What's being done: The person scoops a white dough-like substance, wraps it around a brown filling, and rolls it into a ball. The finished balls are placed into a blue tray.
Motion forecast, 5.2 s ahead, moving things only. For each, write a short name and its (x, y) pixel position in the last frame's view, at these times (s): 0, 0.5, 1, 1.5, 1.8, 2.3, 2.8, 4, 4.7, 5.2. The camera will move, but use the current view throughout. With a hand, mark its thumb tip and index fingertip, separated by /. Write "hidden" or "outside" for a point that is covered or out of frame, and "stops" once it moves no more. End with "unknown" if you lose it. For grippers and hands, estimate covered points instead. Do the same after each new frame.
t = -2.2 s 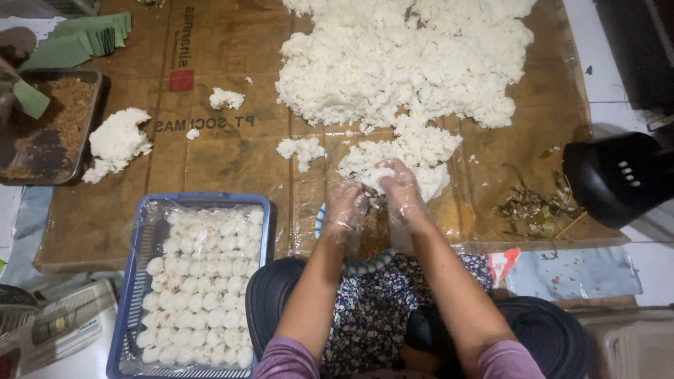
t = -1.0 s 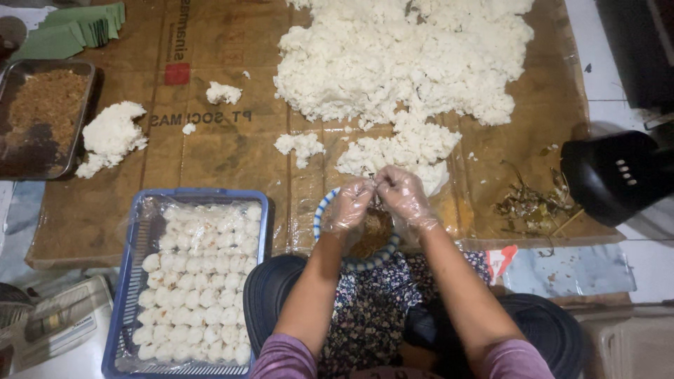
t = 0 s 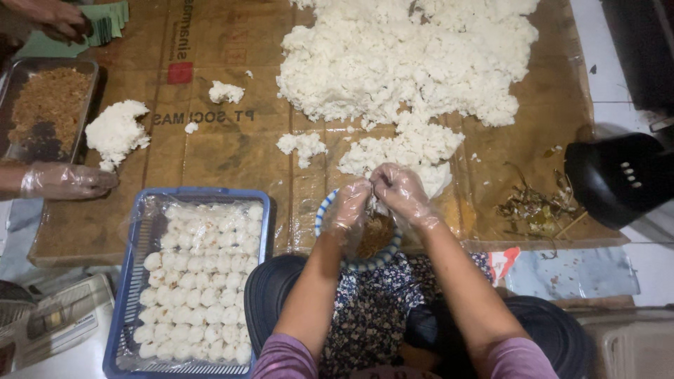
left hand: (368, 186)/(371, 191) (367, 179)/(370, 178) (377, 191)/(375, 183) (373, 187)/(376, 187) (373, 188)/(374, 190) (371, 190)/(371, 188) (368, 189)/(367, 188) (367, 192)/(367, 188) (352, 176)/(349, 169) (386, 185)/(385, 177)
right hand: (378, 186)/(373, 185) (378, 191)/(375, 184) (384, 183)/(385, 178) (387, 186)/(382, 180) (381, 188)/(376, 182) (384, 186)/(378, 186) (381, 183)/(378, 180) (383, 180)/(378, 180) (505, 202)/(505, 191) (421, 206)/(427, 198)

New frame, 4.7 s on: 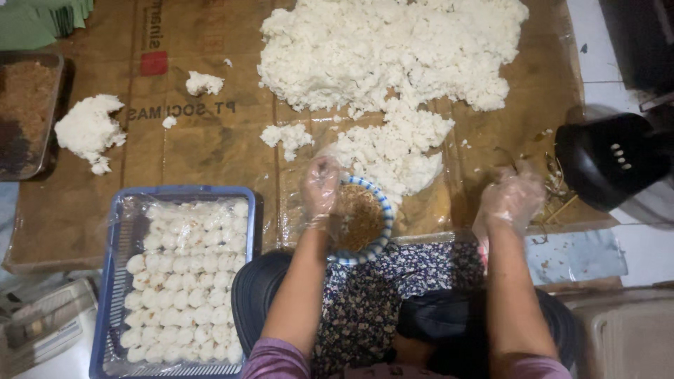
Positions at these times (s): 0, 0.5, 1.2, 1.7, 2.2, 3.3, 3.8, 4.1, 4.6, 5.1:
white rice ball: hidden hidden hidden hidden hidden (342, 200) (346, 195) (350, 192) (355, 188) hidden
left hand: (339, 167)/(336, 159) (372, 176)/(371, 167) (240, 221)/(231, 226) (351, 178)/(355, 174) (332, 176)/(356, 181) (342, 181)/(344, 174) (335, 173)/(344, 176) (319, 175)/(345, 180) (335, 169)/(360, 184) (337, 172)/(344, 187)
right hand: (495, 187)/(495, 176) (412, 193)/(417, 185) (434, 186)/(426, 175) (423, 187)/(423, 177) (337, 200)/(335, 182) (348, 193)/(345, 192) (355, 193)/(347, 183) (337, 204)/(333, 192) (364, 161)/(354, 179) (336, 199)/(332, 197)

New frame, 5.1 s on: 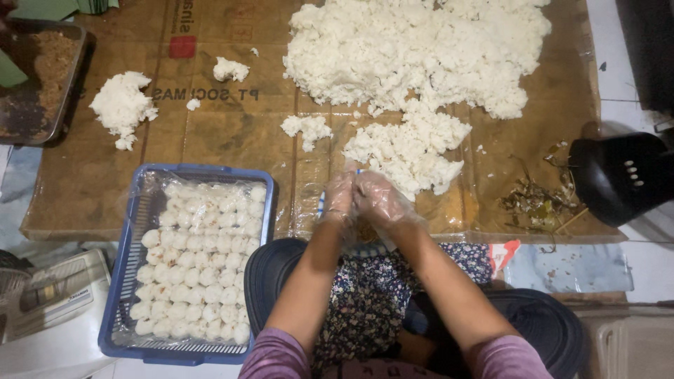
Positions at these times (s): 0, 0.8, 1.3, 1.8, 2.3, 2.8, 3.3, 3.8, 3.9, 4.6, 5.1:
white rice ball: hidden hidden hidden hidden hidden (369, 202) (362, 186) (359, 186) (355, 191) (366, 188) (372, 186)
left hand: (353, 169)/(358, 184) (366, 180)/(361, 187) (316, 173)/(312, 167) (260, 214)/(253, 214) (372, 169)/(369, 154) (359, 176)/(370, 182) (358, 176)/(342, 176) (351, 173)/(356, 165) (349, 174)/(360, 170) (328, 165)/(367, 172) (353, 166)/(366, 176)
right hand: (353, 192)/(349, 190) (369, 199)/(368, 200) (438, 197)/(445, 195) (433, 190)/(437, 187) (436, 196)/(434, 195) (382, 195)/(375, 184) (361, 228)/(362, 218) (368, 188)/(365, 192) (361, 187)/(356, 188) (347, 201)/(346, 191) (381, 160)/(366, 165)

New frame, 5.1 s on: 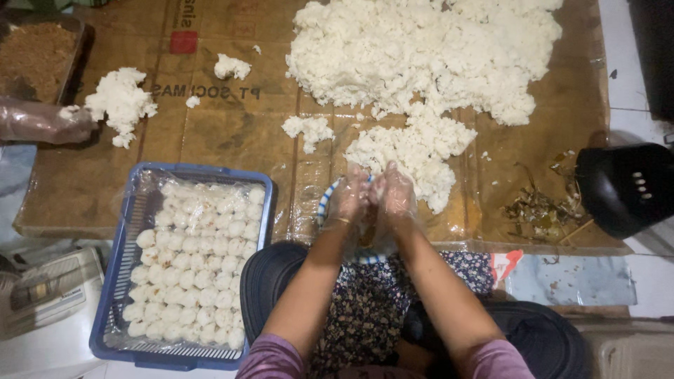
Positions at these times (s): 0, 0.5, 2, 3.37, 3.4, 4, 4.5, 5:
white rice ball: (374, 189) hidden (221, 186) hidden hidden hidden hidden hidden
left hand: (355, 169)/(368, 178) (358, 172)/(362, 172) (226, 180)/(214, 172) (342, 167)/(354, 176) (340, 167)/(350, 171) (348, 178)/(349, 164) (331, 168)/(359, 167) (337, 174)/(372, 188)
right hand: (384, 164)/(368, 168) (353, 196)/(352, 199) (440, 192)/(439, 181) (363, 204)/(365, 192) (363, 207)/(364, 196) (372, 190)/(370, 199) (380, 184)/(371, 178) (347, 207)/(345, 181)

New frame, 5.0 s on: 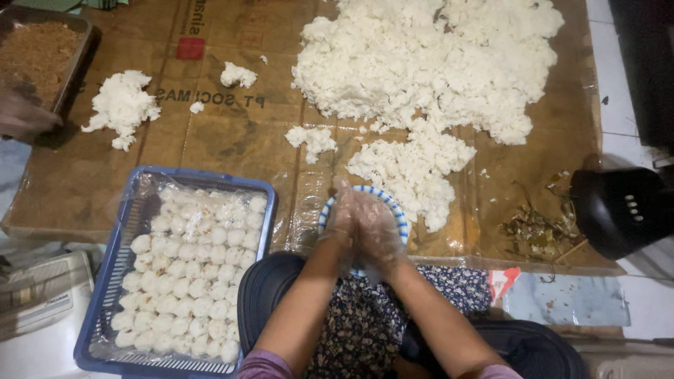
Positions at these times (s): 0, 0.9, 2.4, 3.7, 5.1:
left hand: (338, 186)/(372, 201) (359, 183)/(363, 189) (237, 215)/(219, 217) (356, 185)/(355, 182) (351, 190)/(354, 185)
right hand: (348, 219)/(348, 194) (356, 212)/(352, 209) (441, 201)/(442, 196) (425, 199)/(422, 195) (363, 207)/(363, 212)

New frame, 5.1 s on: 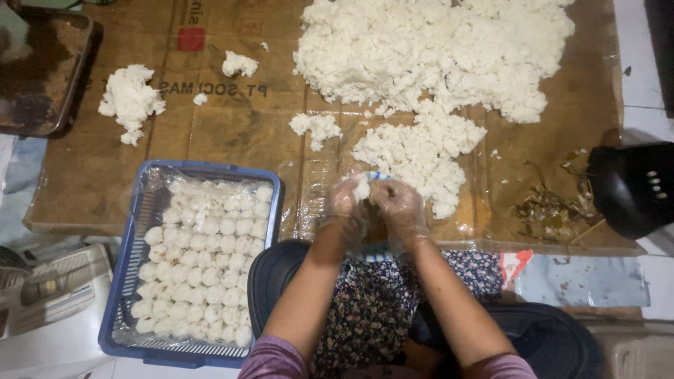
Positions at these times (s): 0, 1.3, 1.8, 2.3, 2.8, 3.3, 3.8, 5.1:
white rice ball: (361, 188) (361, 184) (362, 179) (362, 174) (363, 178) (364, 183) (365, 187) hidden
left hand: (358, 175)/(361, 170) (349, 171)/(361, 171) (342, 170)/(358, 175) (344, 166)/(365, 174) (364, 169)/(368, 171) (353, 164)/(367, 181) (366, 165)/(371, 169) (340, 171)/(337, 160)
right hand: (370, 193)/(370, 198) (380, 205)/(379, 212) (352, 202)/(344, 184) (373, 171)/(365, 167) (361, 195)/(358, 196) (366, 198)/(357, 197) (381, 194)/(378, 182) (446, 220)/(447, 206)

